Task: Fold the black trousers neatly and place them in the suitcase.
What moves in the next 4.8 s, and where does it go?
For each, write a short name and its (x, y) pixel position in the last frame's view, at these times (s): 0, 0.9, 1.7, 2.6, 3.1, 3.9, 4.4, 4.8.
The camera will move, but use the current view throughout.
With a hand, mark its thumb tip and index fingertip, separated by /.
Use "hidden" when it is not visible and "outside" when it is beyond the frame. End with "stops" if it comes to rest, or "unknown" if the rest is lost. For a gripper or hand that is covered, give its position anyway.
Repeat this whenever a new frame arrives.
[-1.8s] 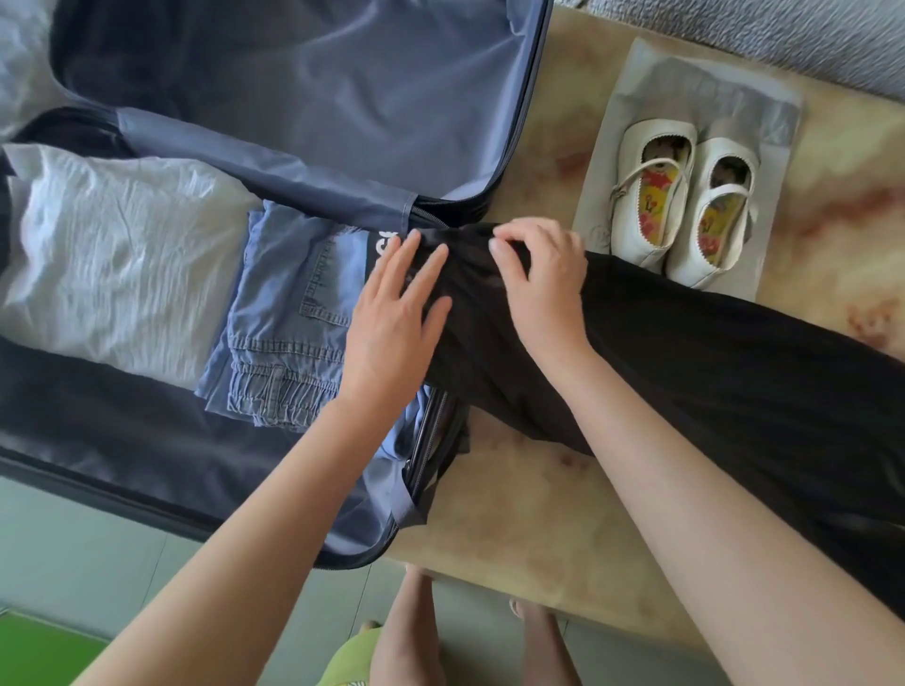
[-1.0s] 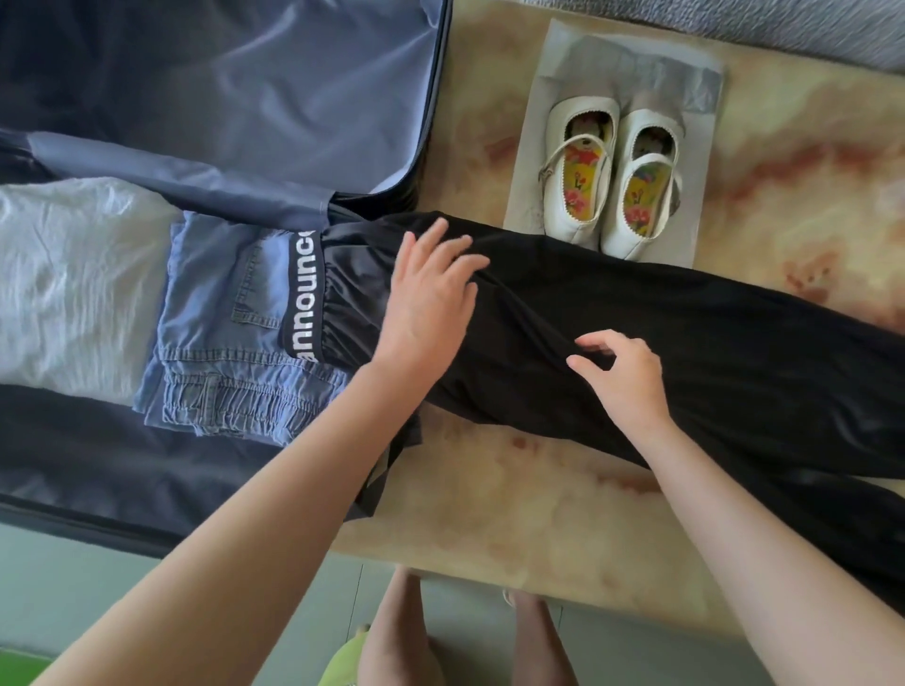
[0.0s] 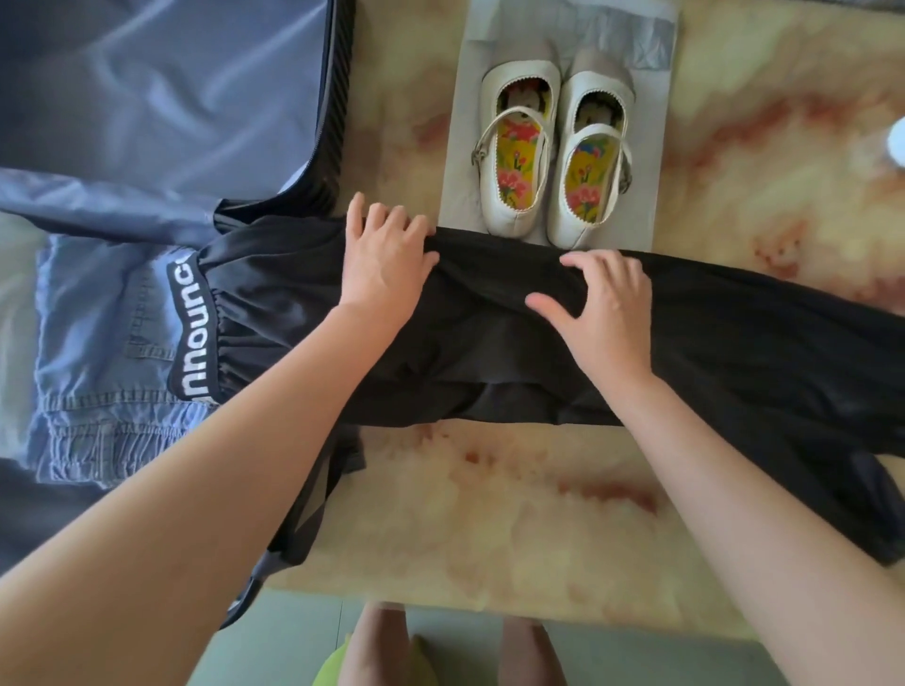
black trousers: (537, 339) (564, 335) (551, 334) (551, 340) (562, 336) (557, 341) (547, 345) (556, 344)
left hand: (429, 239)/(422, 219) (519, 349)/(529, 304) (477, 415)/(481, 390) (541, 440)/(537, 376) (562, 407)/(561, 362) (722, 383)/(756, 333) (762, 380)/(758, 318) (761, 340)/(764, 288)
right hand: (530, 290)/(563, 262) (651, 258)/(648, 275) (738, 284)/(723, 284) (660, 428)/(686, 378) (657, 430)/(670, 393) (857, 492)/(852, 494) outside outside

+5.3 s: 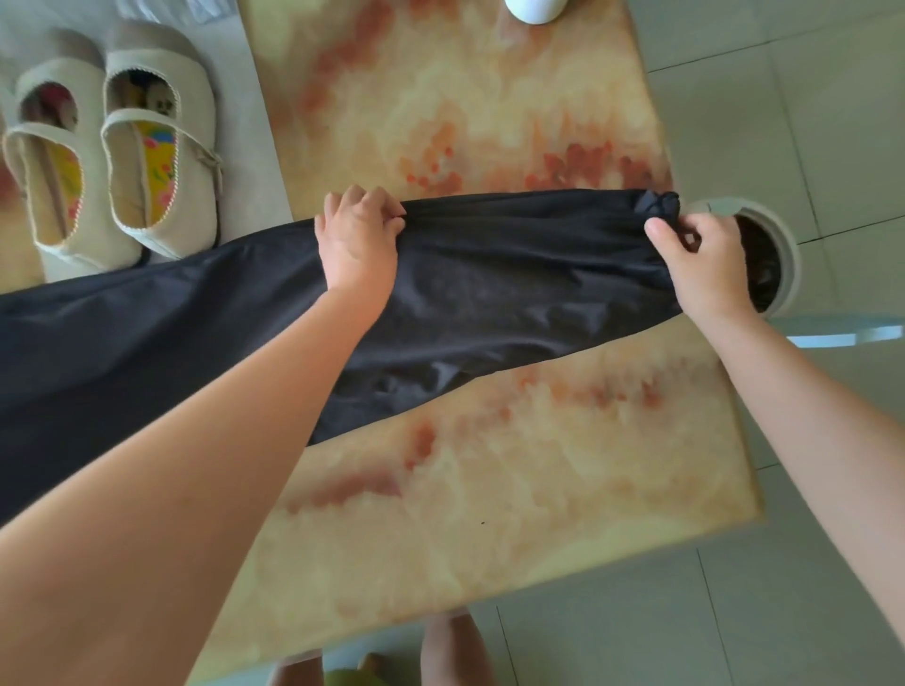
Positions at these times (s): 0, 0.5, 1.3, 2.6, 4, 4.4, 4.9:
black trousers: (226, 325) (232, 352) (207, 360) (109, 404) outside outside outside
left hand: (389, 213)/(392, 208) (476, 324)/(477, 266) (444, 380)/(412, 273) (331, 300)/(350, 301) outside outside outside
right hand: (652, 221)/(666, 234) (635, 227)/(663, 242) (676, 199)/(683, 233) (314, 384)/(315, 335) outside outside outside

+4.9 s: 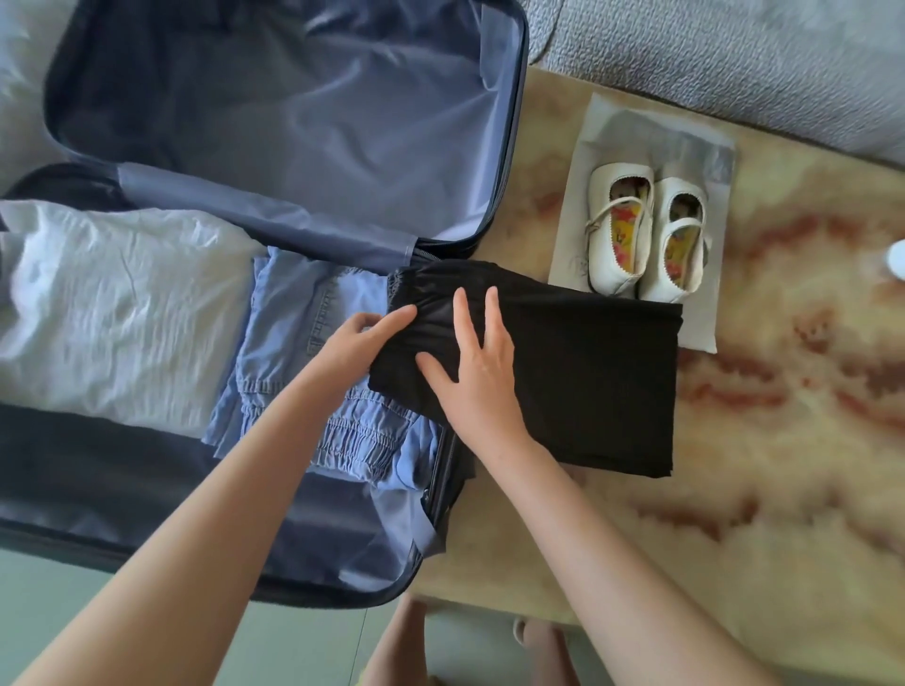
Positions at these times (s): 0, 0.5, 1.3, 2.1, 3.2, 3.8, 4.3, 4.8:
black trousers: (537, 371) (556, 368) (543, 366) (714, 422) (746, 437) (820, 455) (852, 458) (807, 459)
left hand: (419, 308)/(401, 330) (443, 309)/(430, 310) (427, 318)/(434, 282) (630, 380)/(655, 338) (610, 395)/(618, 353) (661, 362)/(669, 325) (839, 442)/(883, 390) (805, 483)/(803, 420)
right hand: (420, 351)/(461, 286) (462, 350)/(484, 293) (635, 417)/(642, 375) (825, 467)/(826, 416) (557, 449)/(648, 389) (699, 427)/(774, 395) outside (866, 489)/(890, 481)

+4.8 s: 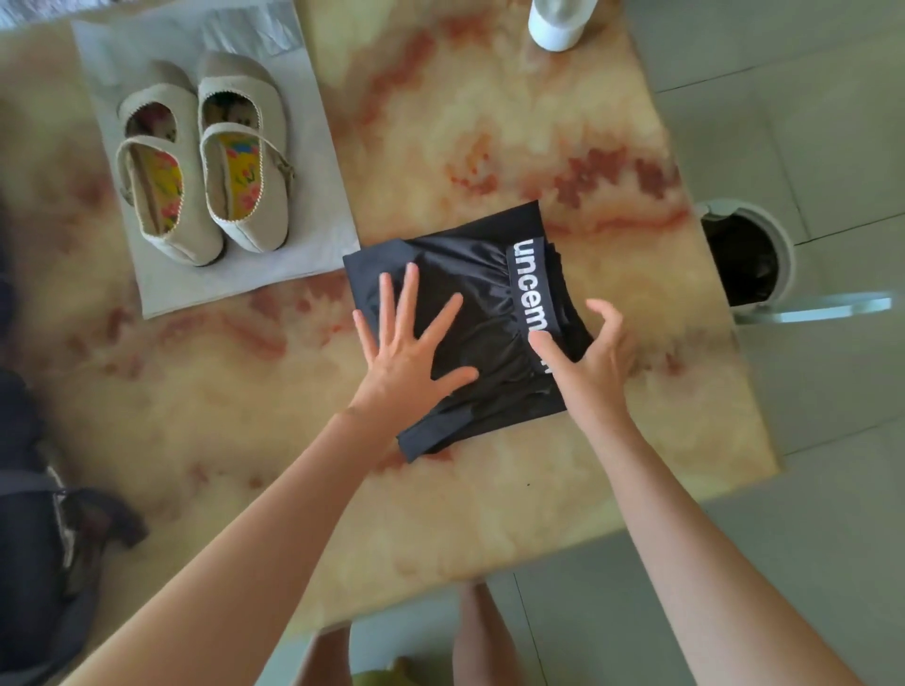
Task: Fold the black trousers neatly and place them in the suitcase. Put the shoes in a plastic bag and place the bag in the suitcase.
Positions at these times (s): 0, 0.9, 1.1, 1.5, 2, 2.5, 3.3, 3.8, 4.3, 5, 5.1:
black trousers: (474, 332) (469, 348) (457, 364) (347, 402) outside outside outside outside outside stops
left hand: (477, 361)/(456, 291) (412, 371)/(399, 314) (419, 388)/(394, 313) (286, 428)/(250, 334) outside outside outside outside outside (96, 301)/(79, 264) (102, 275)/(86, 256)
right hand: (537, 335)/(578, 306) (532, 345)/(517, 289) (512, 364)/(504, 305) (417, 400)/(404, 328) outside outside outside outside outside (236, 279)/(287, 253) (254, 246)/(300, 230)

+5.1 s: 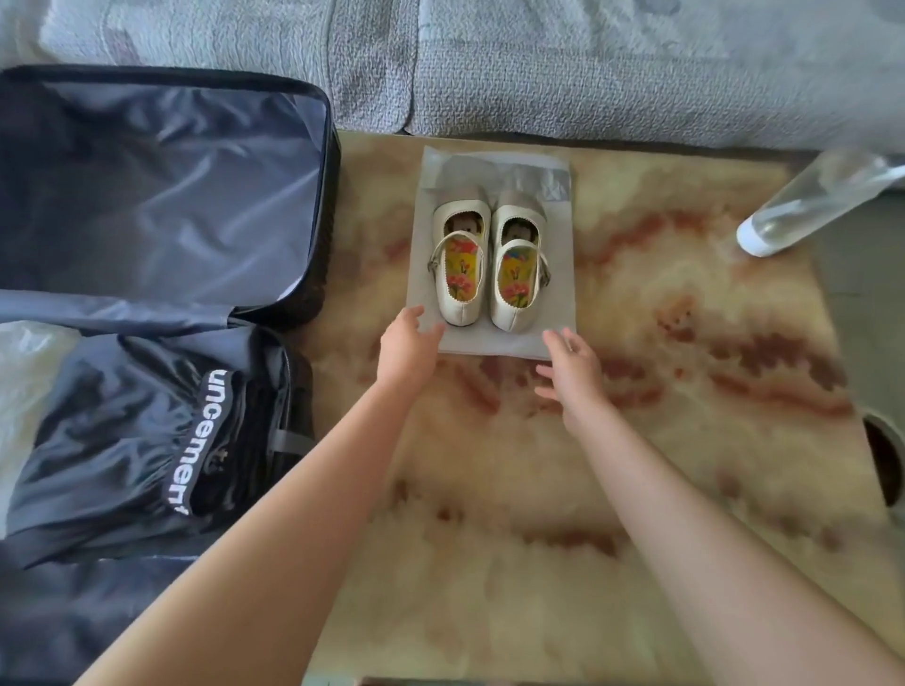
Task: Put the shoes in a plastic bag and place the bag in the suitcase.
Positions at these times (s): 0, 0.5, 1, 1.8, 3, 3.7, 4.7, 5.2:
white strap shoe: (460, 257) (460, 254) (461, 281) (451, 486) (450, 506) stops
white strap shoe: (518, 263) (520, 260) (525, 295) (529, 495) (530, 487) (522, 517) (576, 515) (600, 519)
translucent plastic bag: (492, 252) (492, 252) (492, 252) (492, 252) (494, 254) (493, 307) (487, 318) (475, 322)
left hand: (441, 320)/(418, 300) (466, 285)/(436, 270) (455, 339)/(454, 312) (435, 567)/(423, 521) (435, 378)/(450, 368) (461, 379)/(459, 377) (491, 411)/(488, 377) (496, 437)/(484, 372)
right hand: (547, 333)/(563, 328) (522, 291)/(532, 291) (546, 356)/(545, 327) (537, 586)/(550, 534) (547, 580)/(554, 526) (549, 628)/(554, 573) (611, 628)/(616, 574) (653, 643)/(648, 577)

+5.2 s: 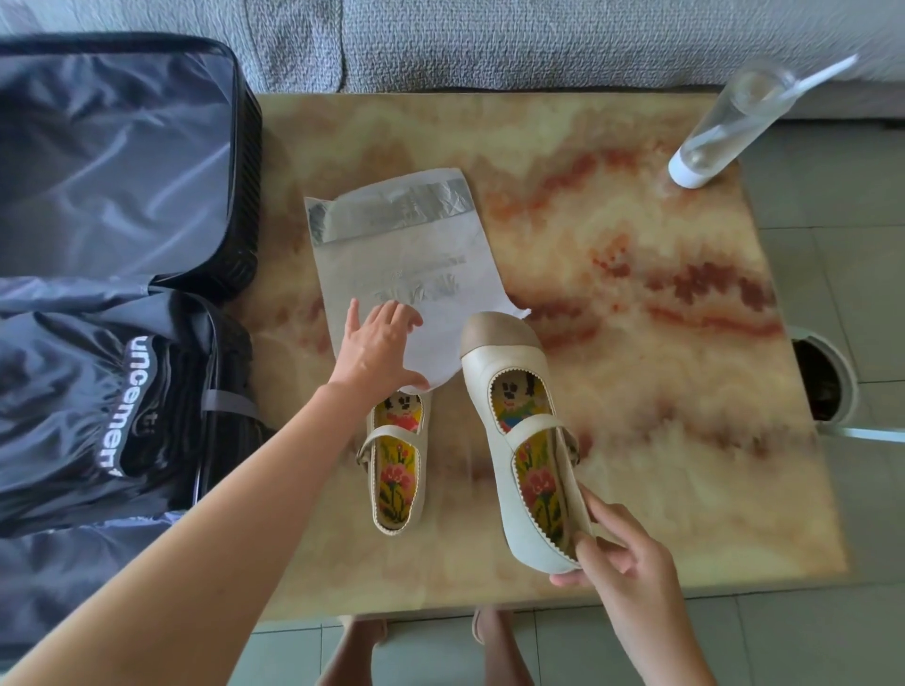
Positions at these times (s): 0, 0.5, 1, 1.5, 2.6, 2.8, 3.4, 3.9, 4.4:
white strap shoe: (523, 441) (500, 433) (489, 405) (471, 343) (464, 331) (465, 327) (461, 320) (456, 302) (443, 297)
translucent plastic bag: (404, 272) (412, 265) (417, 269) (391, 259) (399, 253) (404, 254) (399, 252) (395, 254) (384, 250)
left hand: (432, 381)/(416, 320) (431, 393)/(429, 324) (418, 339)/(448, 311) (443, 352)/(466, 340) (423, 331)/(434, 316) (410, 356)/(375, 298) (398, 363)/(358, 331) (393, 370)/(366, 323) (388, 367)/(365, 320)
right hand: (573, 545)/(564, 486) (552, 501)/(541, 457) (545, 450)/(534, 409) (517, 391)/(508, 358) (500, 375)/(502, 352) (483, 388)/(505, 381) (466, 378)/(498, 353) (484, 353)/(502, 334) (481, 361)/(485, 359)

